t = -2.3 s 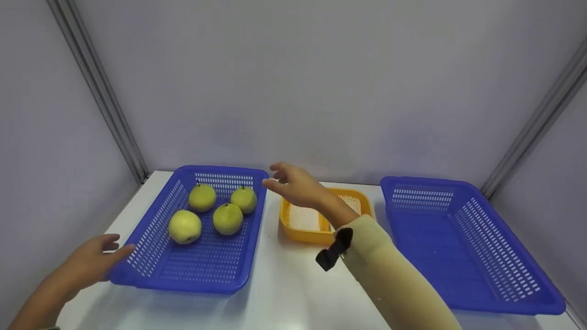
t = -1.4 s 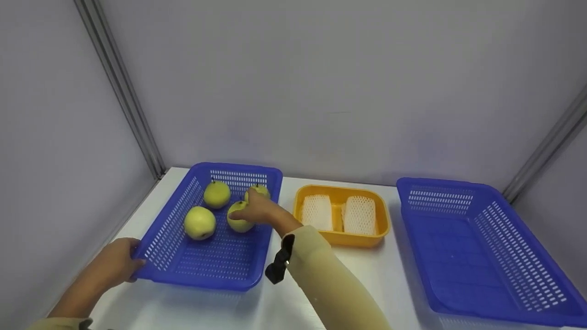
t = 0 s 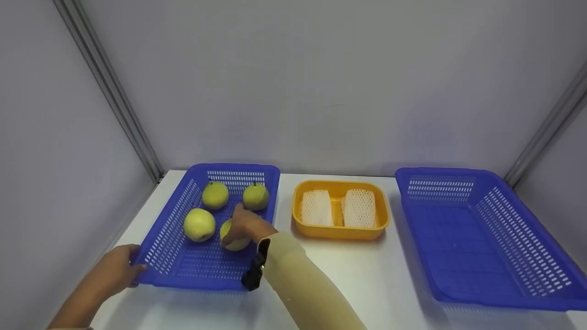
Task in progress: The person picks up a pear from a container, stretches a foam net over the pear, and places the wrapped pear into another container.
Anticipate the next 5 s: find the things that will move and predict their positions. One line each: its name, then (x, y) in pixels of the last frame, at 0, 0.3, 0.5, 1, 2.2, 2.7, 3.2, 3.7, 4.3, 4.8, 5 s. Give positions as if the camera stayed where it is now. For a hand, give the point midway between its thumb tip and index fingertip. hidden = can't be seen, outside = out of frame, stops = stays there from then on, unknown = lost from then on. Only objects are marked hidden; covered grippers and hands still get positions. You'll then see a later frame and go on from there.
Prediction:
yellow-green pear: (234, 235) (231, 237) (230, 241) (227, 233) (271, 223) (307, 247) (342, 272) (358, 284) (356, 291) stops
left hand: (145, 255) (146, 256) (145, 255) (142, 256) (142, 255) (141, 256) (142, 254) (172, 234) (325, 291) (348, 289) (345, 289)
right hand: (233, 222) (227, 234) (227, 238) (220, 232) (266, 223) (300, 246) (334, 267) (350, 278) (349, 283) stops

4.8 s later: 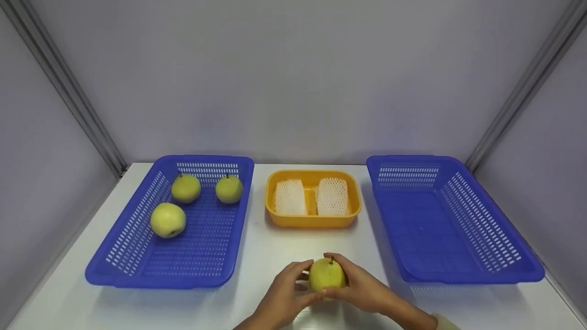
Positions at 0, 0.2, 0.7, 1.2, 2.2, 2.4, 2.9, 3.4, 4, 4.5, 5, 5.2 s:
yellow-green pear: (327, 278) (325, 278) (325, 277) (326, 269) stops
left hand: (320, 275) (317, 275) (317, 273) (317, 266) (295, 225) (293, 220) stops
right hand: (322, 268) (324, 268) (325, 270) (326, 262) (327, 258) (327, 258) (333, 258) (339, 211) (338, 183) (345, 194) stops

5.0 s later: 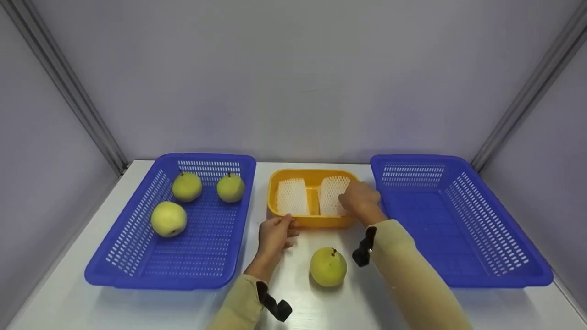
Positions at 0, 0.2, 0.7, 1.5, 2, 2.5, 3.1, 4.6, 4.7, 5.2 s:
white foam net sleeve: (335, 195) (335, 194) (338, 188) (336, 184) (329, 191) (331, 228) (332, 235) (330, 225) (331, 226) (330, 248)
left hand: (295, 216) (295, 216) (294, 216) (294, 216) (292, 214) (321, 223) (321, 224) (308, 218) (308, 220) (313, 240)
right hand: (348, 196) (350, 193) (349, 185) (350, 187) (346, 196) (336, 215) (332, 218) (339, 227) (340, 229) (348, 249)

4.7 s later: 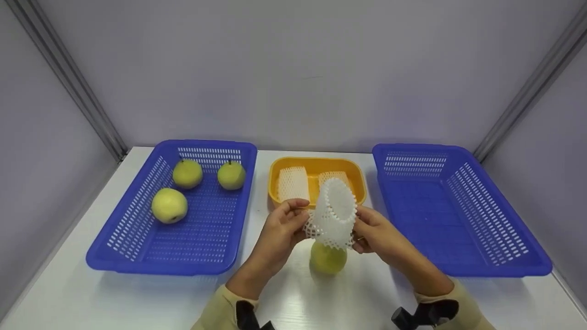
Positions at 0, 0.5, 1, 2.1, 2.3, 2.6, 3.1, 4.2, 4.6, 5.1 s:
yellow-green pear: (328, 257) (328, 257) (328, 257) (330, 255) (329, 257) (329, 257) (328, 255) (332, 246) (335, 243) (339, 233)
white foam net sleeve: (332, 214) (331, 236) (329, 240) (333, 241) (331, 246) (329, 252) (329, 252) (332, 246) (335, 244) (339, 233)
left hand: (310, 208) (314, 228) (313, 238) (331, 246) (325, 249) (322, 254) (325, 244) (328, 239) (329, 234) (322, 226)
right hand: (341, 218) (349, 237) (348, 245) (336, 246) (335, 250) (335, 256) (335, 247) (338, 244) (344, 240) (356, 232)

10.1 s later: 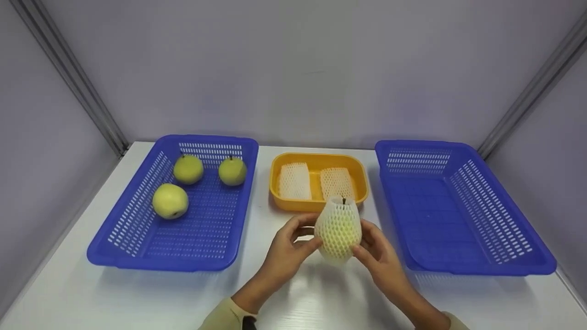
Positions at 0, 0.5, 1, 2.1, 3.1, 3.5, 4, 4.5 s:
yellow-green pear: (338, 231) (341, 238) (343, 241) (405, 190) (417, 140) (403, 163) (400, 169) (402, 168)
white foam net sleeve: (338, 230) (341, 237) (343, 240) (407, 188) (417, 139) (403, 164) stops
left hand: (324, 224) (330, 233) (331, 236) (359, 232) (413, 251) stops
right hand: (350, 229) (345, 236) (345, 238) (405, 185) (418, 137) (402, 163) (399, 170) (401, 168)

